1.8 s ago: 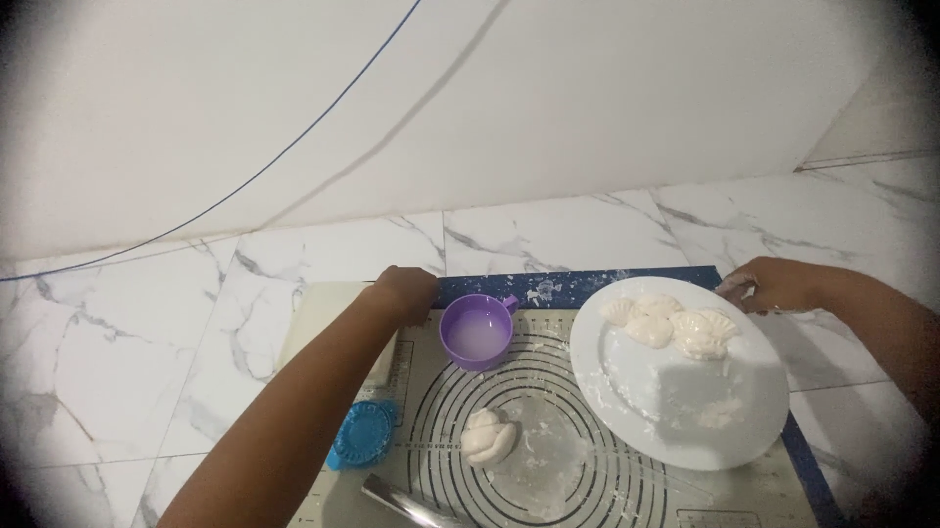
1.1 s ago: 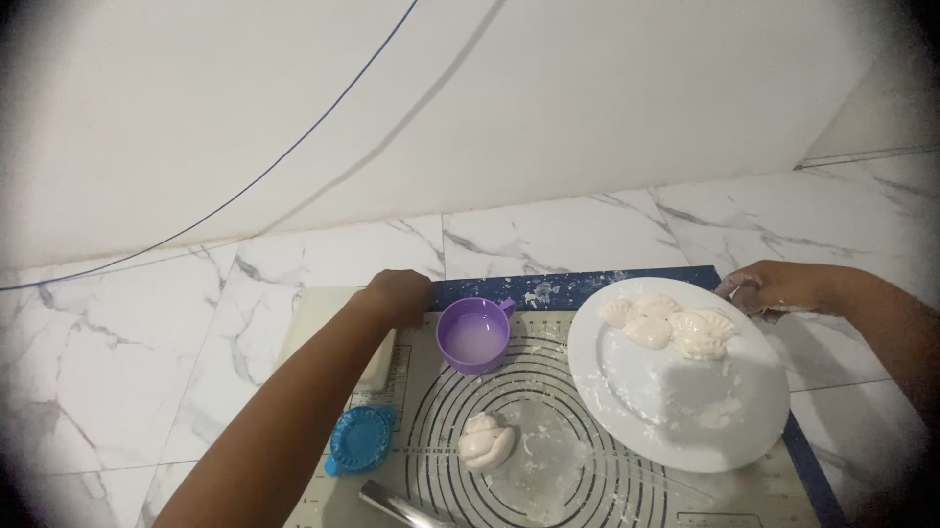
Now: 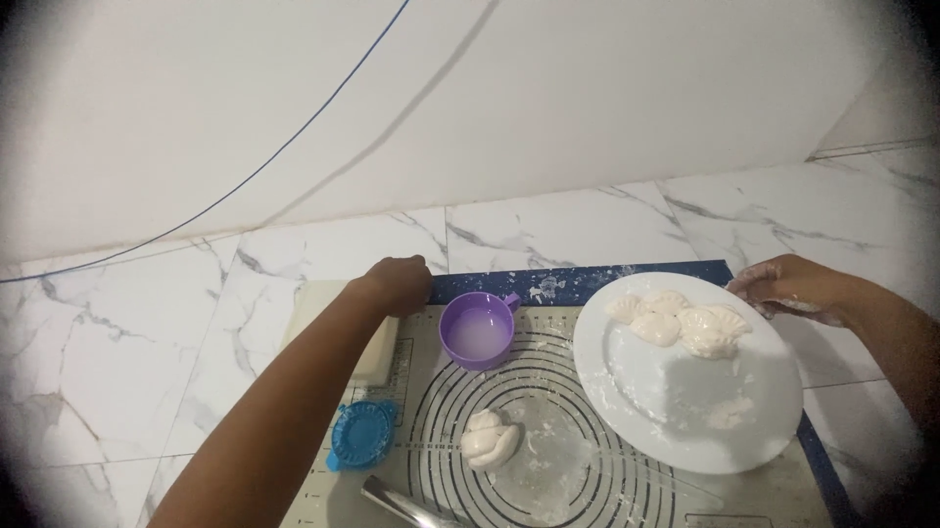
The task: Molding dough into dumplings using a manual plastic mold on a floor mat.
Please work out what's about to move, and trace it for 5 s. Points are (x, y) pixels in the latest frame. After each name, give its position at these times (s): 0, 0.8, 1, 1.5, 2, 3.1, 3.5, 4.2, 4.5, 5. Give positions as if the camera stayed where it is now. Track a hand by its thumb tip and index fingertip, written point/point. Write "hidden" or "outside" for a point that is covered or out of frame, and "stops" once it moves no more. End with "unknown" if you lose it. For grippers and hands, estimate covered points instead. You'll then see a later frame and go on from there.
lump of white dough: (489, 440) (489, 440) (489, 440) (489, 440) (489, 440) (500, 420) (504, 412) (505, 410) (551, 383) (544, 430)
left hand: (416, 298)/(411, 300) (413, 296)/(413, 300) (414, 298)/(412, 300) (415, 299)/(413, 298) (414, 289)/(414, 295) (422, 349)/(411, 335) (416, 335)/(417, 329) (421, 339)/(413, 328) (418, 338)/(410, 327) (423, 344)/(418, 331)
right hand: (757, 302)/(734, 297) (747, 289)/(728, 281) (745, 284)/(737, 264) (752, 279)/(742, 255) (761, 288)/(743, 260) (465, 434)/(468, 427) (499, 392)/(500, 389) (499, 421)/(501, 386) (561, 344)/(537, 345) (531, 388)/(528, 411)

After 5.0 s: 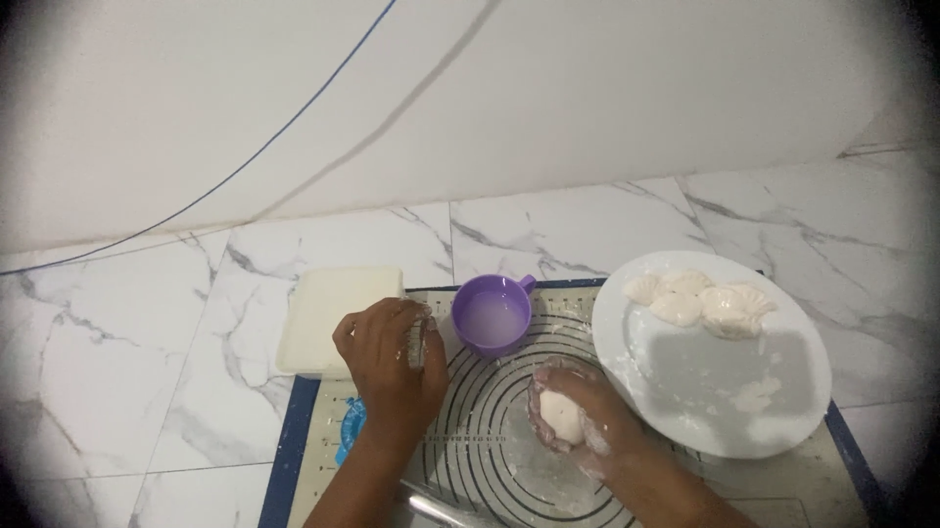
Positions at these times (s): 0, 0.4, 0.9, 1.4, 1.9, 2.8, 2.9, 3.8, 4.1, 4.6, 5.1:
lump of white dough: (562, 417) (560, 407) (557, 403) (567, 396) (559, 398) (563, 395) (564, 394) (555, 382) (571, 401) (556, 360) (576, 407)
left hand: (430, 326)/(426, 310) (431, 327)/(426, 312) (484, 363)/(488, 344) (532, 406)/(541, 383) (527, 406)/(533, 388) (534, 403)/(536, 380) (537, 398)/(541, 382) (512, 381)/(518, 365) (491, 377)/(499, 361) (497, 369)/(499, 351) (501, 365)/(497, 349)
right hand: (544, 375)/(541, 399) (550, 366)/(549, 379) (554, 359)/(550, 378) (572, 349)/(556, 365) (565, 353)/(545, 366) (571, 347)/(550, 360) (571, 348)/(548, 362) (567, 350)/(542, 337) (557, 354)/(552, 372) (575, 343)/(551, 318) (554, 355)/(556, 380)

